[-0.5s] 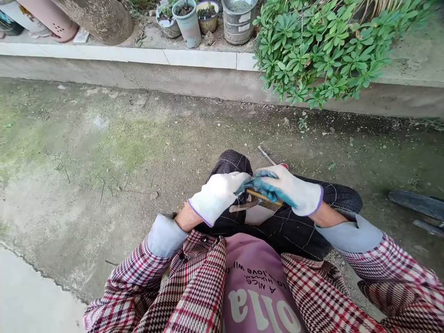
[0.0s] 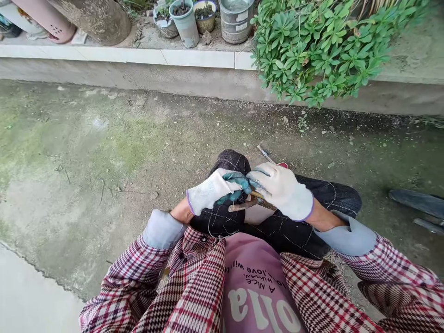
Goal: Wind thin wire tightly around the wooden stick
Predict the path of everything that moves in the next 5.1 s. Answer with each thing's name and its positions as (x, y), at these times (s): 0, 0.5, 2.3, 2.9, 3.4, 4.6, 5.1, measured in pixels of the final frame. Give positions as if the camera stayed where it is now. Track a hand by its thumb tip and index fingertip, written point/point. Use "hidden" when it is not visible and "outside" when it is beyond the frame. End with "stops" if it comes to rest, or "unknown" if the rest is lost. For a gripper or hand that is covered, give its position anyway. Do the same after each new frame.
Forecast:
thin wire: (248, 186) (244, 177) (246, 184) (248, 181) (248, 190) (242, 192) (244, 181)
right hand: (254, 185)/(248, 184) (255, 177)/(246, 172) (246, 189)/(239, 186) (257, 179)/(251, 182) (249, 182)/(244, 184) (250, 191)/(246, 191) (246, 199)/(239, 199)

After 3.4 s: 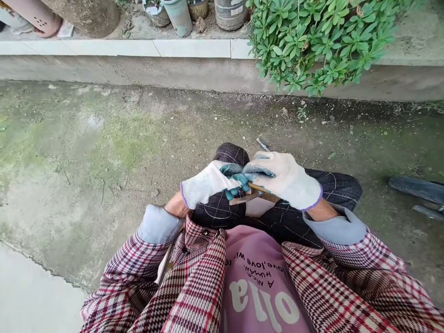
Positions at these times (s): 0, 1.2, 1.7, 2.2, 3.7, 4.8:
thin wire: (247, 182) (242, 186) (243, 174) (245, 178) (243, 170) (245, 175)
right hand: (248, 174)/(243, 177) (249, 184)/(245, 184) (245, 192)/(239, 193) (246, 193)/(242, 196) (255, 195)/(248, 192) (250, 191)/(244, 191)

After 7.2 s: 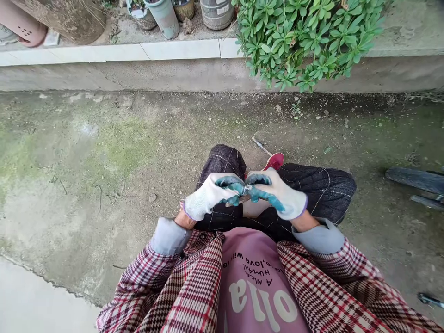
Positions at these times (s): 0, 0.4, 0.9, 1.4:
right hand: (248, 187)/(249, 189) (244, 181)/(248, 190) (248, 194)/(252, 201) (254, 195)/(247, 193)

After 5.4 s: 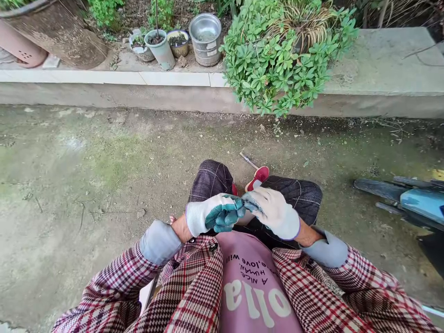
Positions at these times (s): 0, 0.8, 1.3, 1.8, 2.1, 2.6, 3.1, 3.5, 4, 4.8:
thick wooden stick: hidden hidden hidden (230, 209) (234, 208) (240, 207) (245, 206) (235, 193) (217, 186) (222, 184)
thin wire: (243, 203) (243, 203) (238, 211) (248, 187) (241, 188) (271, 154) (274, 170) (257, 176) hidden hidden
left hand: (247, 209)/(240, 214) (247, 205)/(235, 214) (229, 217)/(231, 217) unknown
right hand: (245, 208)/(240, 199) (246, 207)/(240, 203) (232, 207)/(244, 216) (248, 186)/(248, 192) (246, 195)/(241, 193) (270, 157)/(268, 153) (275, 170)/(272, 170) (260, 175)/(254, 175) unknown

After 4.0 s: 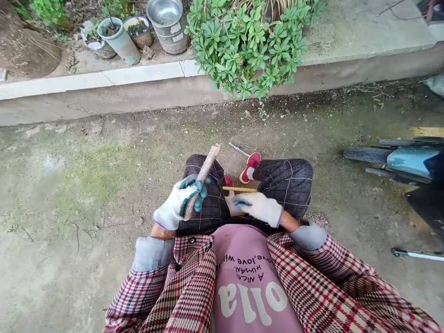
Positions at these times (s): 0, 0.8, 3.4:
thick wooden stick: (202, 179) (207, 176) (230, 180)
left hand: (206, 183)/(205, 185) (211, 185)/(200, 186) (224, 187)/(225, 186)

